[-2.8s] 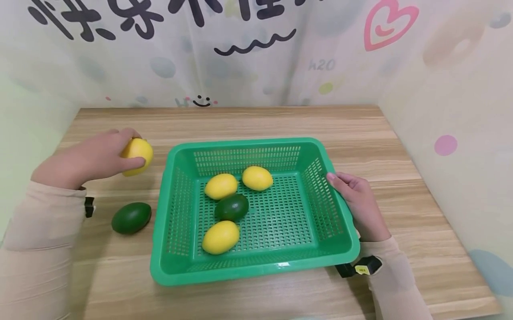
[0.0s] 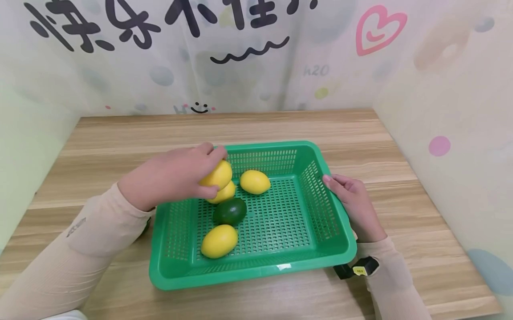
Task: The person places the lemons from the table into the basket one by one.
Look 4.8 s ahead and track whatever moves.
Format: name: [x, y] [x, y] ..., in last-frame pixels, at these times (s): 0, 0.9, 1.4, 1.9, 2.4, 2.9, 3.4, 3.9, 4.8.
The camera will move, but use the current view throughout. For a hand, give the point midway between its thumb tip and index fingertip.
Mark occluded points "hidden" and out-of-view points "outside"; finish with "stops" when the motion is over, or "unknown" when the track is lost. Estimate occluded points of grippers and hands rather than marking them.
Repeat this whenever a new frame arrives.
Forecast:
yellow lemon: [216, 175] [234, 181] [242, 185] [248, 185] [255, 189] [263, 199] [265, 198] [271, 196] [269, 201]
left hand: [215, 177] [234, 182] [242, 187] [246, 187] [255, 193] [262, 202] [266, 200] [276, 195] [272, 203]

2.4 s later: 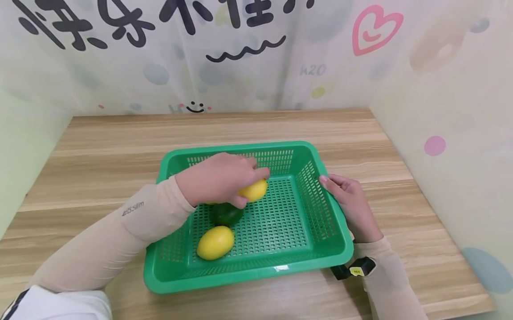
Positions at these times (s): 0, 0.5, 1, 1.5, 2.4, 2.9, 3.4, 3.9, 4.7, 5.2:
yellow lemon: [252, 189] [259, 200] [262, 198] [268, 196] [266, 202] [264, 205] [263, 205] [261, 201] stops
left hand: [252, 194] [259, 202] [263, 201] [273, 196] [269, 204] [270, 205] [268, 205] [258, 198] [220, 193] [192, 190]

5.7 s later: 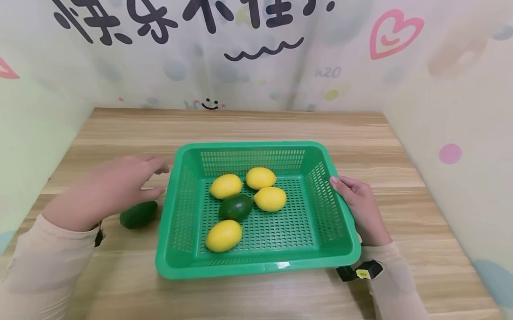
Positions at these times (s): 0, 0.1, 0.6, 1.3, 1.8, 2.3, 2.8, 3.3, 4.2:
dark green lemon: [139, 214] [139, 214] [139, 214] [139, 214] [140, 211] [133, 204] [130, 200] [127, 190] [137, 176]
left hand: [167, 183] [160, 185] [144, 198] [141, 214] [144, 214] [137, 208] [133, 203] [130, 193] [135, 179]

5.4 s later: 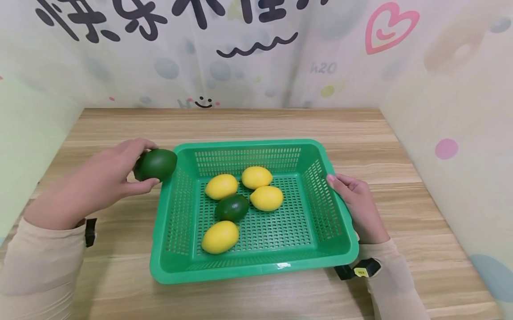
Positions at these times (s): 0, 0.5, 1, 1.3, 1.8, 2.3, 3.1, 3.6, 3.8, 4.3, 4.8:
dark green lemon: [155, 165] [162, 164] [173, 163] [179, 164] [189, 166] [204, 170] [222, 172] [233, 174] [237, 176] [245, 182] [253, 189]
left hand: [157, 168] [162, 167] [174, 166] [180, 167] [187, 170] [204, 174] [220, 175] [231, 178] [235, 179] [242, 183] [248, 191]

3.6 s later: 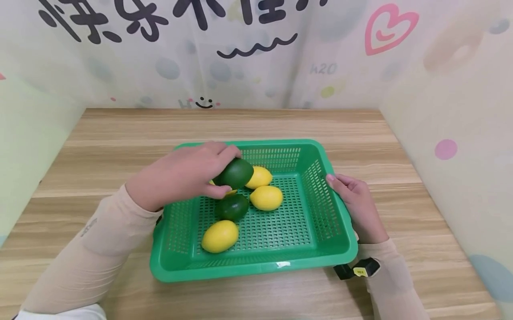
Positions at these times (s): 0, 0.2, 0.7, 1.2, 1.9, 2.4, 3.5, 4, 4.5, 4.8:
dark green lemon: [233, 173] [237, 175] [244, 181] [253, 188] [260, 196] [263, 206] [267, 226] [266, 234] stops
left hand: [231, 178] [235, 178] [241, 182] [248, 190] [257, 197] [259, 208] [263, 225] [263, 234] stops

